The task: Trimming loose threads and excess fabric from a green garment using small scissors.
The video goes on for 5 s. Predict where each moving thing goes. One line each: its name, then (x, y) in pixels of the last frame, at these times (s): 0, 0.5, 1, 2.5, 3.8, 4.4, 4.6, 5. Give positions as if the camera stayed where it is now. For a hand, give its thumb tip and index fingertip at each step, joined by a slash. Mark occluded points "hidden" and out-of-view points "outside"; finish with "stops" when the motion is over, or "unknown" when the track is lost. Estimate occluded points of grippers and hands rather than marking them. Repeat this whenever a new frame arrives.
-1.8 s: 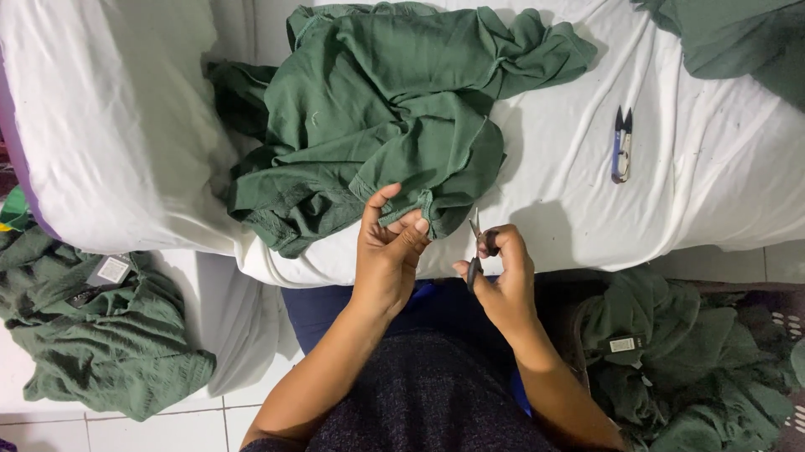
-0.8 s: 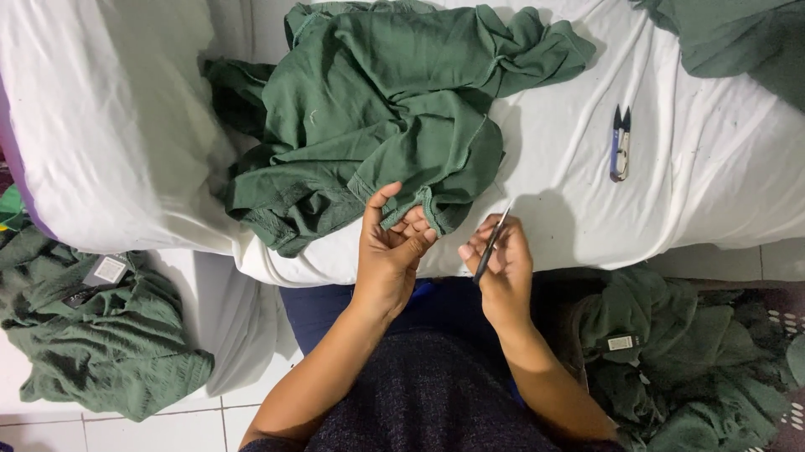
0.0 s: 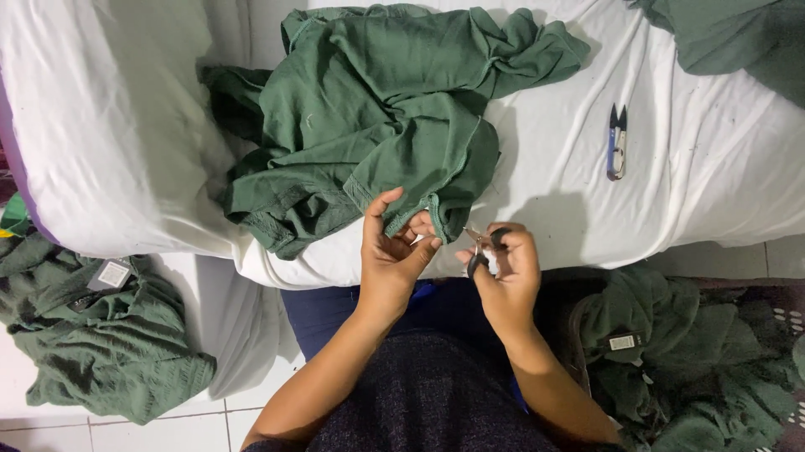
small black-handled scissors: (483, 246) (488, 232) (455, 233) (470, 245) (468, 247) (476, 235) (466, 240) (449, 256)
left hand: (435, 240)/(400, 193) (448, 252)/(410, 197) (454, 255)/(435, 205) (427, 226)/(416, 214) (428, 231)/(404, 206) (410, 238)/(405, 196) (412, 234)/(402, 194) (412, 236)/(413, 213)
right hand: (457, 250)/(489, 250) (462, 229)/(494, 232) (456, 219)/(473, 227) (475, 245)/(489, 255) (468, 251)/(486, 260) (450, 244)/(470, 242) (443, 252)/(470, 252) (453, 267)/(476, 263)

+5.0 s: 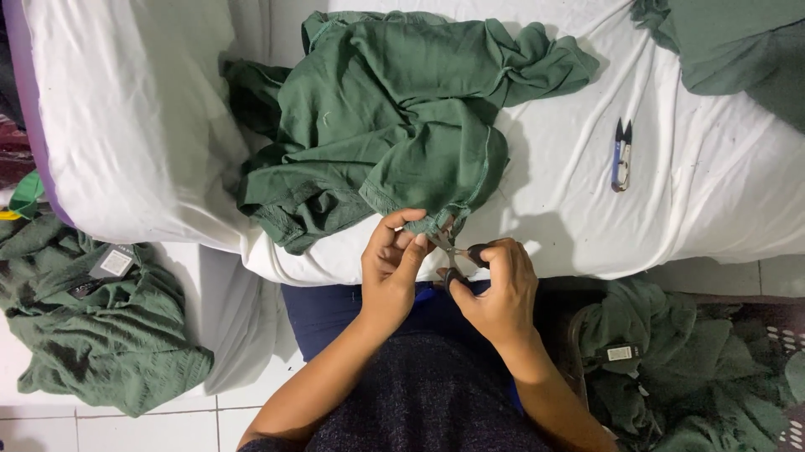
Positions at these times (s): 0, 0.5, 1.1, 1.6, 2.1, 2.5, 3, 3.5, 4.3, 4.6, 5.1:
left hand: (421, 236)/(423, 213) (427, 244)/(429, 222) (428, 245)/(430, 223) (428, 244)/(429, 223) (426, 240)/(428, 218) (428, 240)/(430, 222) (439, 237)/(425, 222) stops
right hand: (458, 269)/(482, 265) (469, 264)/(484, 270) (460, 269)/(477, 270) (460, 269)/(476, 274) (461, 271)/(481, 277) (461, 269)/(478, 280) (453, 271)/(481, 280) (466, 268)/(487, 271) (477, 262)/(493, 270) (474, 258)/(492, 269) (472, 251)/(492, 267)

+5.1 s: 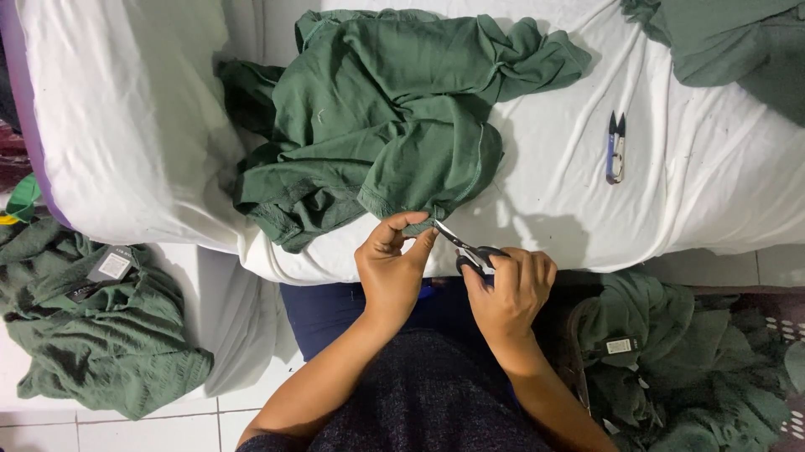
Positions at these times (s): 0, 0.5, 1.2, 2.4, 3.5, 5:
small black-handled scissors: (465, 250) (452, 274) (454, 266) (452, 258) (489, 240) (437, 246)
left hand: (435, 237)/(424, 221) (435, 235)/(423, 218) (436, 238)/(424, 221) (427, 232)/(427, 211) (429, 244)/(392, 215) (426, 254)/(390, 206)
right hand: (468, 245)/(488, 260) (447, 287)/(455, 299) (453, 283)/(454, 297) (455, 267)/(472, 269) (461, 241)/(483, 251) (438, 237)/(451, 252)

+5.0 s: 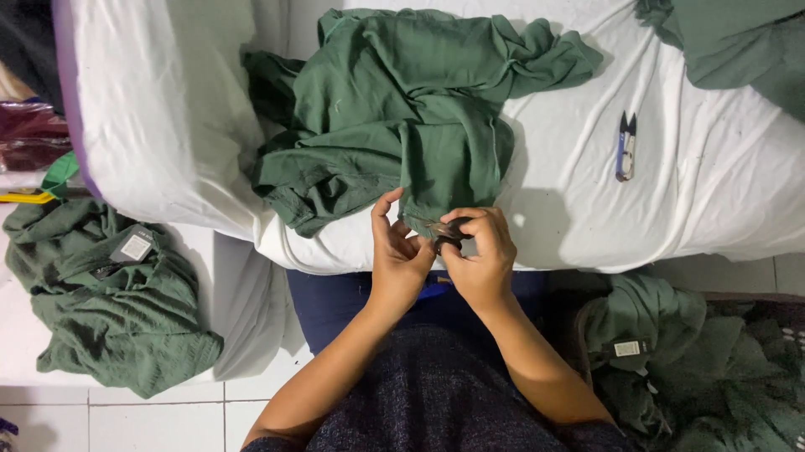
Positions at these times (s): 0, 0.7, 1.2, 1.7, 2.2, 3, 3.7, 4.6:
green garment: (405, 121) (406, 115) (407, 96) (413, 111) (410, 112) stops
small black-handled scissors: (445, 232) (509, 219) (570, 163) (553, 186) (560, 189) (462, 221) (459, 219) (455, 219)
left hand: (435, 243)/(402, 194) (439, 232)/(427, 195) (335, 107)/(291, 59) (344, 184)/(343, 187) (389, 200)/(341, 172) (405, 205)/(332, 177) (407, 205)/(324, 166) (405, 205)/(317, 164)
right hand: (447, 225)/(459, 238) (477, 216)/(500, 223) (531, 163)/(554, 173) (519, 187)/(539, 194) (519, 199)/(541, 202) (454, 235)/(481, 226) (465, 236)/(481, 214) (460, 235)/(479, 217)

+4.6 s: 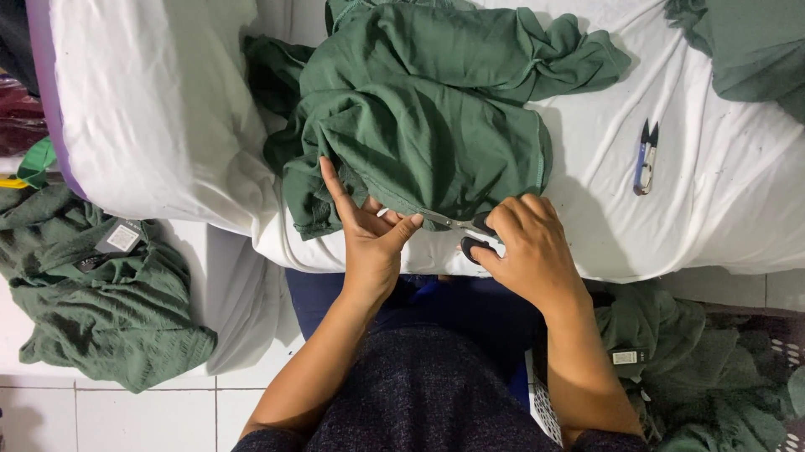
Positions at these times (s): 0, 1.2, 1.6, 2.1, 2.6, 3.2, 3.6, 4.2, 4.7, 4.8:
small black-handled scissors: (467, 230) (455, 212) (492, 199) (526, 193) (527, 191) (468, 224) (454, 229) stops
left hand: (417, 216)/(323, 166) (428, 223)/(344, 171) (382, 198)/(337, 168) (363, 197)/(341, 174) (375, 202)/(344, 177) (397, 209)/(329, 167) (395, 217)/(326, 171) stops
right hand: (471, 245)/(493, 230) (436, 223)/(475, 216) (469, 212)/(505, 206) (501, 203)/(535, 202) (502, 200)/(536, 199) (453, 240)/(490, 227) (450, 250)/(477, 229) (449, 244)/(477, 225) stops

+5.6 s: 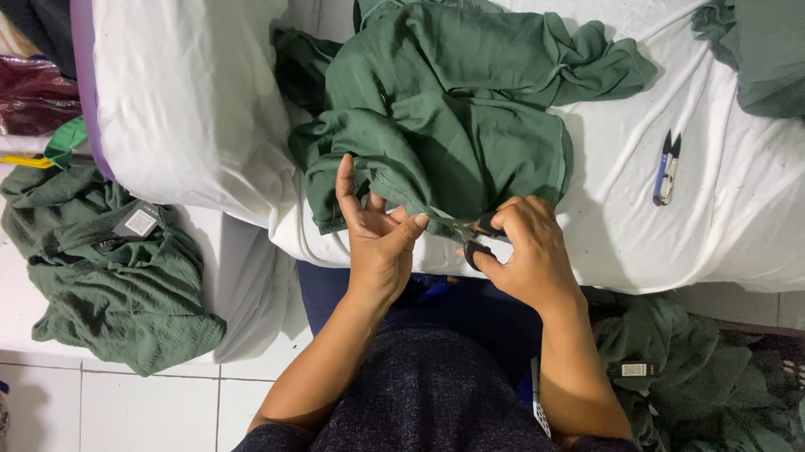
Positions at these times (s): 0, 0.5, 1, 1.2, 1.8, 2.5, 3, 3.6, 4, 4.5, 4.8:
green garment: (441, 112) (441, 112) (439, 113) (443, 112) (443, 111) (443, 112) (443, 112) (446, 110) (453, 69) (450, 92) (453, 101)
small black-handled scissors: (472, 232) (469, 231) (469, 222) (500, 212) (512, 212) (475, 225) (471, 220) (475, 198) (476, 140) (516, 188) (525, 197)
left hand: (418, 220)/(350, 166) (416, 220)/(345, 168) (426, 223)/(387, 180) (387, 196)/(346, 159) (360, 205)/(346, 190) (370, 213)/(351, 187) (396, 221)/(359, 187) (380, 201)/(352, 154) (387, 115)/(376, 54) (378, 185)/(362, 157) (363, 204)/(351, 208)
right hand: (468, 251)/(495, 231) (471, 245)/(499, 230) (446, 228)/(478, 226) (472, 217)/(500, 215) (486, 217)/(513, 220) (440, 221)/(466, 219) (432, 224)/(454, 210) (477, 204)/(494, 201) (484, 145)/(494, 144) (501, 188)/(525, 198) (505, 201)/(529, 211)

